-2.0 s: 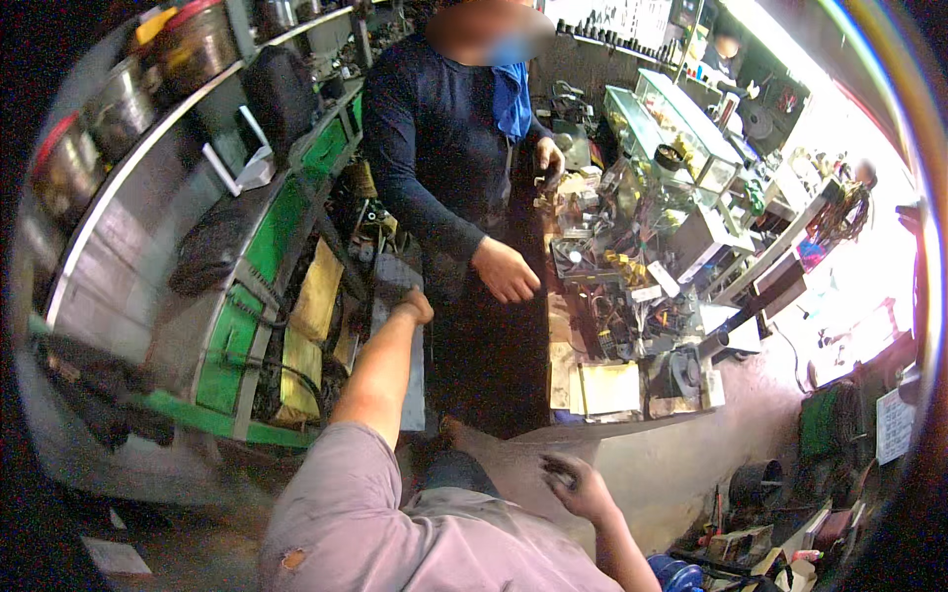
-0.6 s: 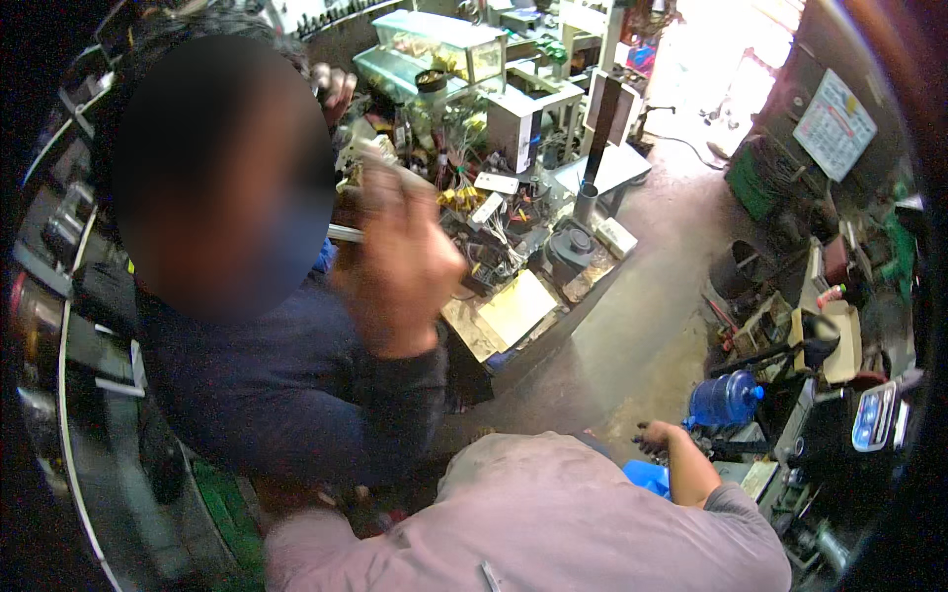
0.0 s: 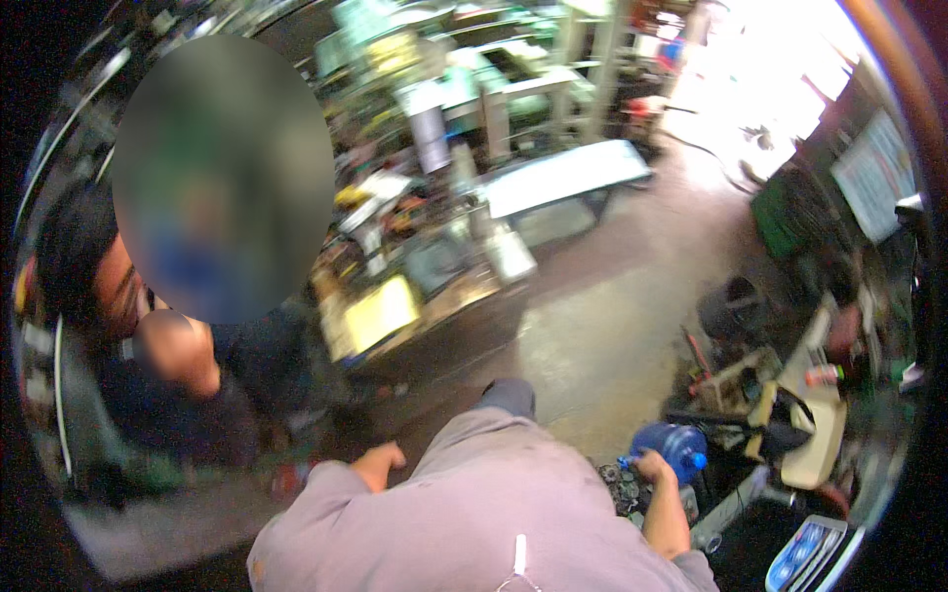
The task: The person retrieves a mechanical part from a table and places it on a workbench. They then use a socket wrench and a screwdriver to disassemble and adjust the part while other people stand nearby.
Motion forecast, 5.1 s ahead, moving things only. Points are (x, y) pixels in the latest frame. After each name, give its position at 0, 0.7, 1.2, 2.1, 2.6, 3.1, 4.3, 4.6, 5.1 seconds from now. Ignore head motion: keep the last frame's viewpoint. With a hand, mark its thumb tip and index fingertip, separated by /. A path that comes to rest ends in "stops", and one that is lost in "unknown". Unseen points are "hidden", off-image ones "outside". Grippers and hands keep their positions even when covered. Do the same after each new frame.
left hand: (411, 435)/(407, 430) (587, 234)/(577, 229) (636, 200)/(624, 198) (698, 113)/(690, 113) (712, 78)/(707, 78) (715, 65)/(713, 66) (637, 44)/(635, 48) (645, 39)/(643, 43) outside
right hand: (630, 460)/(632, 453) (685, 413)/(678, 425) (775, 270)/(777, 275) (770, 200)/(771, 208) (767, 147)/(768, 152) (755, 117)/(754, 122) (655, 23)/(656, 26) (616, 9)/(618, 11) (579, 9)/(579, 12)

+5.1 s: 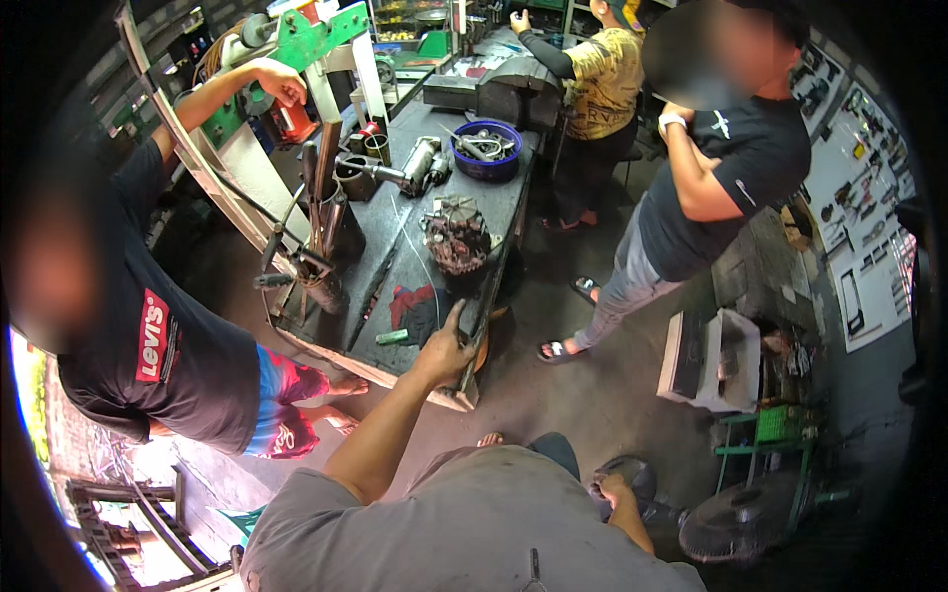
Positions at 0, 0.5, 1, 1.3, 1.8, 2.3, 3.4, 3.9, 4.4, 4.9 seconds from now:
greasy metal alternator: (456, 234) (456, 234) (456, 234) (453, 244) (489, 231) (611, 162) (678, 106) (662, 83) (622, 51) (568, 16)
left hand: (471, 345)/(455, 297) (478, 307)/(445, 266) (455, 276)/(430, 261) (414, 255)/(419, 273) (444, 242)/(444, 263) (589, 152)/(584, 163) (666, 101)/(661, 107) (652, 78)/(649, 85) (615, 48)/(617, 55) (561, 14)/(562, 21)
right hand: (597, 478)/(590, 474) (626, 403)/(624, 407) (538, 262)/(531, 259) (490, 256)/(496, 272) (516, 240)/(520, 259) (620, 190)/(615, 200) (691, 129)/(689, 136) (672, 101)/(672, 109) (621, 65)/(624, 72) (563, 32)/(558, 34)

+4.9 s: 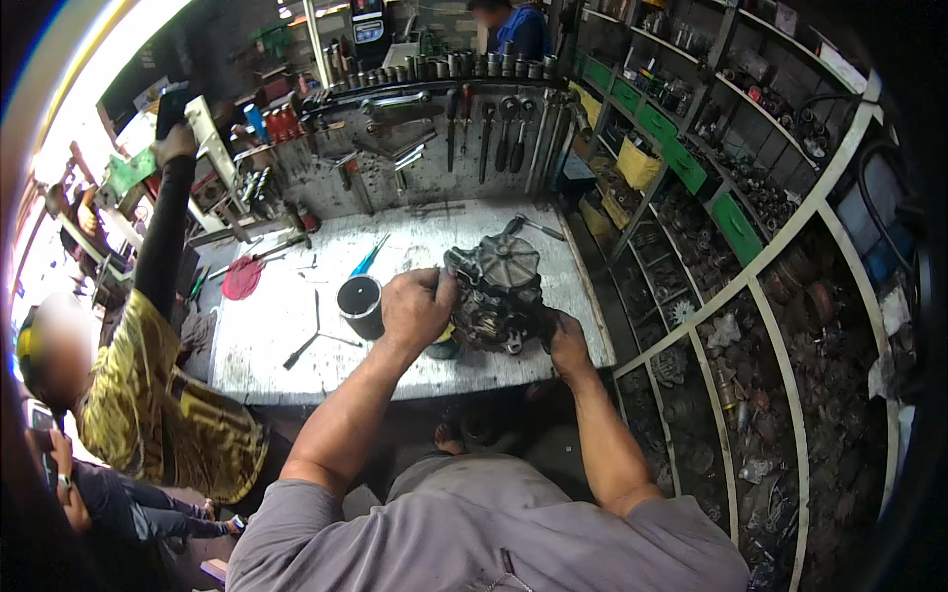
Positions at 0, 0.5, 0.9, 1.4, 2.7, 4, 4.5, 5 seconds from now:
greasy metal alternator: (498, 293) (482, 280) (478, 276) (478, 276) hidden hidden hidden hidden
black-handled socket driver: (511, 226) (511, 226) (498, 244) hidden outside hidden hidden hidden
metal socket extension bar: (544, 228) (544, 228) (511, 225) hidden outside outside outside outside
left hand: (452, 270)/(438, 293) (433, 278)/(422, 301) (436, 430)/(415, 427) (494, 535)/(479, 540) outside outside outside outside
right hand: (547, 320)/(533, 313) (527, 300)/(524, 301) (526, 233)/(502, 222) (570, 256)/(566, 242) outside outside outside outside

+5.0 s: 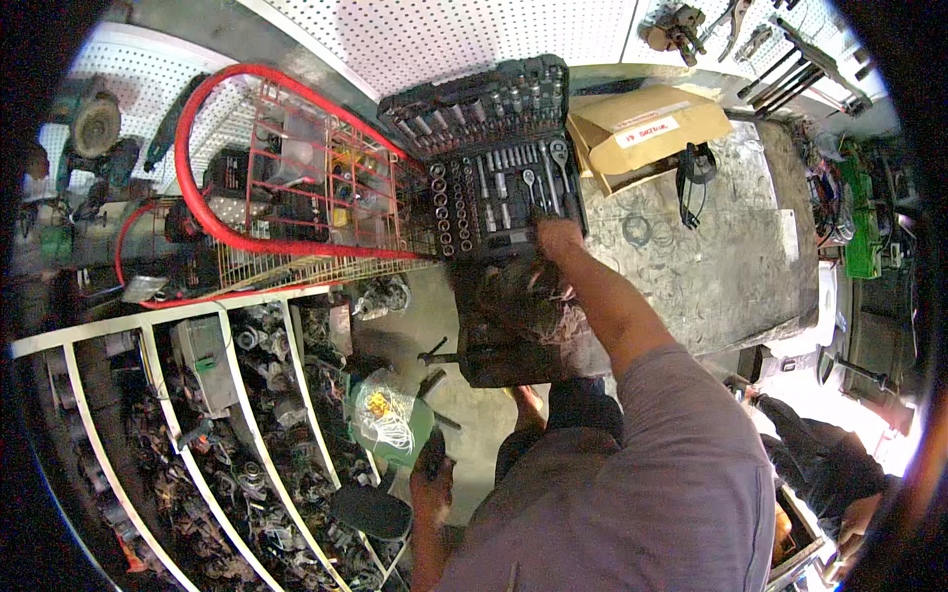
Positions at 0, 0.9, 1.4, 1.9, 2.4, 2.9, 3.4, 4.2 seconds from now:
black-handled socket driver: hidden (503, 463) (507, 262) (519, 240) (526, 224) (532, 212) (526, 202) (524, 204)
left hand: (451, 458)/(438, 438) (464, 443)/(461, 421) (416, 479)/(404, 465) (430, 471)/(408, 459) (372, 474)/(372, 472) (395, 456)/(393, 449) (335, 448)/(329, 436) (350, 436)/(349, 431)
right hand: (537, 229)/(539, 226) (534, 444)/(529, 420) (521, 286)/(524, 269) (500, 366)/(503, 342) (565, 356)/(565, 342) (534, 230)/(543, 229) (537, 224)/(536, 204) (525, 228)/(534, 225)

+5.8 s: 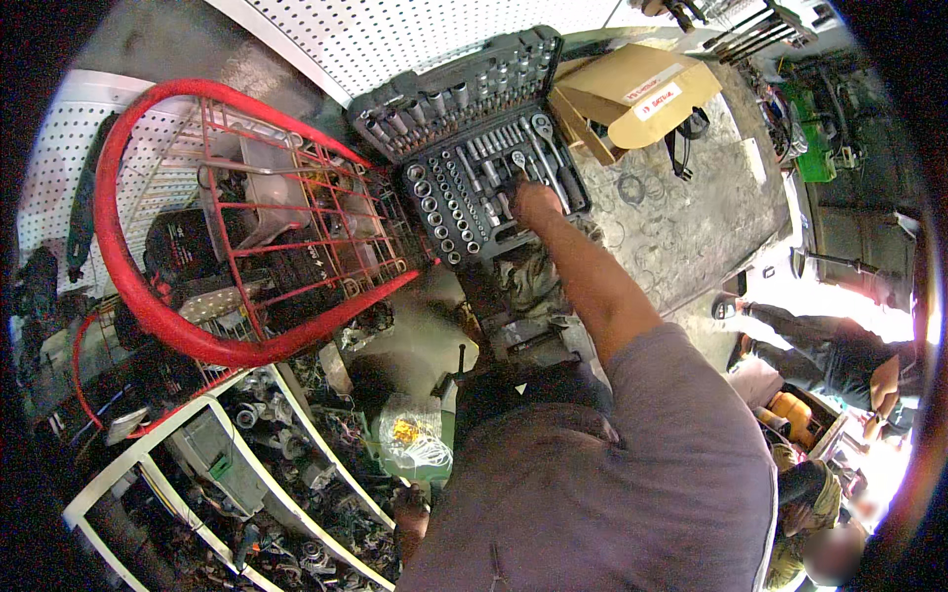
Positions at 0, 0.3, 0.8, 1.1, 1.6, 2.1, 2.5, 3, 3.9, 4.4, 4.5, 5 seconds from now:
left hand: (422, 496)/(417, 488) (429, 490)/(423, 481) (427, 489)/(423, 482) (430, 470)/(422, 463) (484, 383)/(473, 356) (473, 407)/(454, 382) (431, 436)/(419, 420) (440, 447)/(425, 434) (440, 469)/(435, 464) (456, 465)/(449, 458) (498, 473)/(491, 468) (628, 458)/(636, 458)
right hand: (516, 200)/(522, 194) (515, 188)/(522, 188) (521, 189)/(523, 189) (513, 215)/(521, 211) (498, 383)/(483, 370) (513, 250)/(516, 240) (532, 158)/(538, 153) (519, 74)/(526, 79) (519, 56)/(533, 61) (534, 376)/(525, 362) (557, 387)/(548, 378) (522, 378)/(509, 368)

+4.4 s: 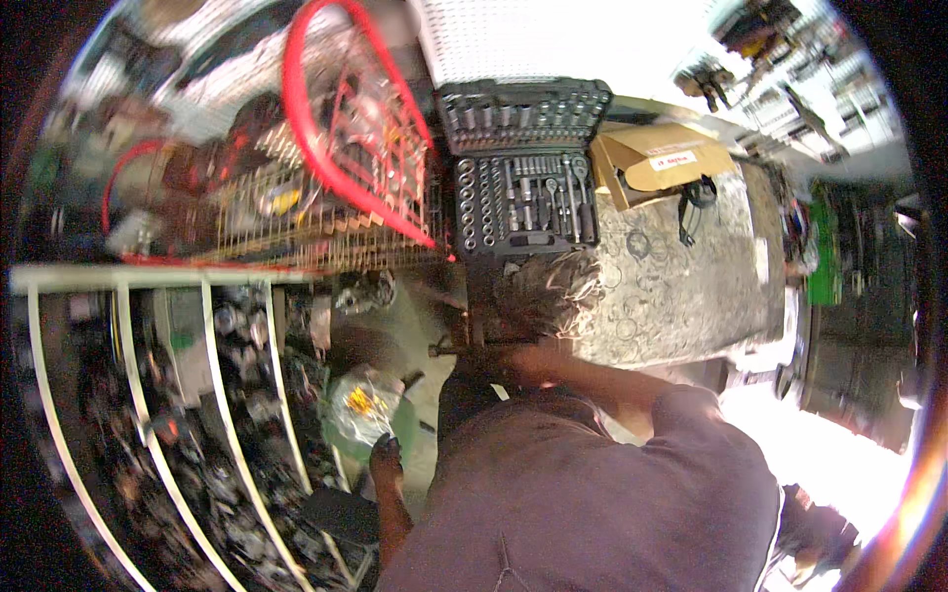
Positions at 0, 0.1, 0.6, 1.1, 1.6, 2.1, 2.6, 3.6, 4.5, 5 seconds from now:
left hand: (394, 440)/(391, 433) (429, 469)/(424, 463) (556, 514)/(564, 519) (606, 544)/(609, 543) (590, 544)/(597, 537) outside outside outside outside outside
right hand: (502, 376)/(499, 364) (518, 400)/(513, 390) (489, 383)/(481, 371) (471, 476)/(461, 467) (425, 553)/(415, 545) outside (427, 588)/(422, 584) outside outside outside

